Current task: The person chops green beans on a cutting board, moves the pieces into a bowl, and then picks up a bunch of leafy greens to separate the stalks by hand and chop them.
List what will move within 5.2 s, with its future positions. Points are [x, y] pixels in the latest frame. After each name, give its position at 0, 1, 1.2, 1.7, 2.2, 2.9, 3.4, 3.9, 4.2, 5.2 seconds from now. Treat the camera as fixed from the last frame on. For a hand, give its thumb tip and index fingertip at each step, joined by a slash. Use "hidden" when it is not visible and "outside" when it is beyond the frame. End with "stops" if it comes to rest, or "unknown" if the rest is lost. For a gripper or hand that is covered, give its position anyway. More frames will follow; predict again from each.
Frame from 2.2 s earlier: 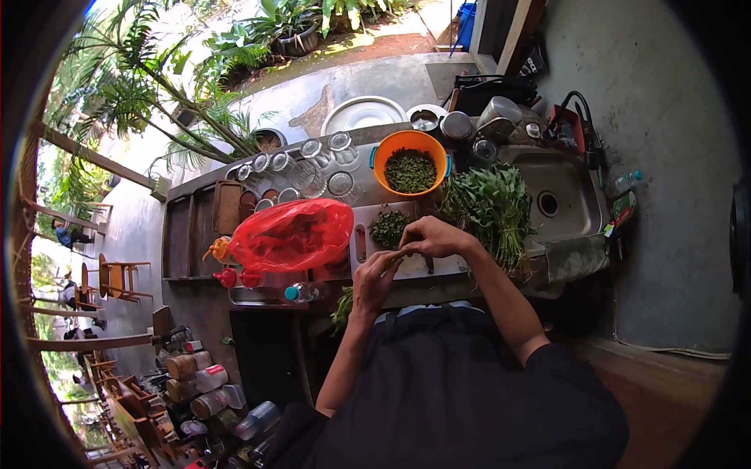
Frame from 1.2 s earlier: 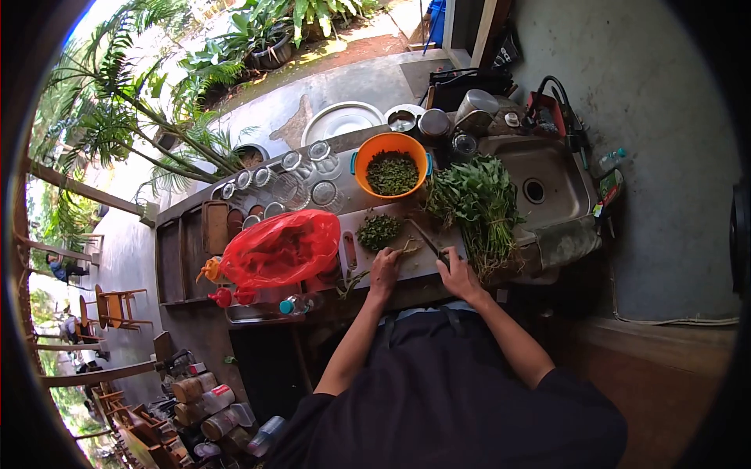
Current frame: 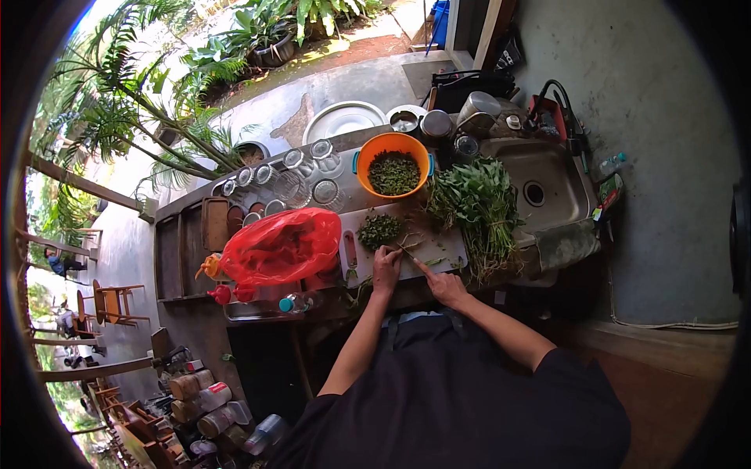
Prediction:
black-handled kitchen knife: [417, 261] [424, 239] [416, 240] [406, 245] [401, 242] [427, 240] [435, 249] [416, 260] stops
small bunch of leafy green stalks: [375, 273] [378, 272] [376, 277] [381, 267] [383, 263] [387, 259] [380, 267] stops
left hand: [400, 253]/[400, 248] [400, 249]/[397, 243] [408, 259]/[405, 254] [386, 271]/[384, 266] [396, 260]/[393, 251] [400, 255]/[399, 249] [395, 255]/[395, 250] stops
right hand: [430, 278]/[418, 255] [420, 252]/[424, 259] [413, 253]/[418, 262] [423, 250]/[419, 237] [421, 243]/[418, 235] [430, 249]/[434, 237] [450, 259]/[455, 257] [432, 277]/[419, 257] [434, 276]/[419, 258] [440, 278]/[422, 257]

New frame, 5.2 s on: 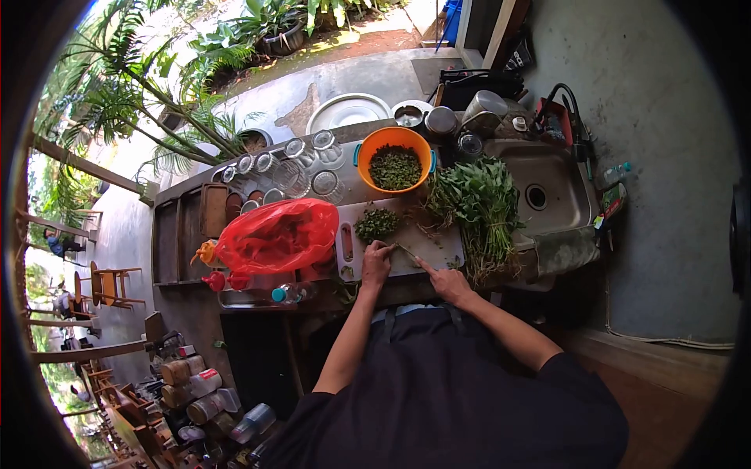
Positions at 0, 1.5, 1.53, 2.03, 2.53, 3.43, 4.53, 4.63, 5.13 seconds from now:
right hand: [435, 276]/[419, 254] [426, 278]/[412, 254] [426, 278]/[411, 254] [422, 275]/[406, 251] [430, 280]/[413, 256] [419, 274]/[404, 250] [420, 275]/[405, 253] [419, 275]/[404, 253] [424, 280]/[409, 256]

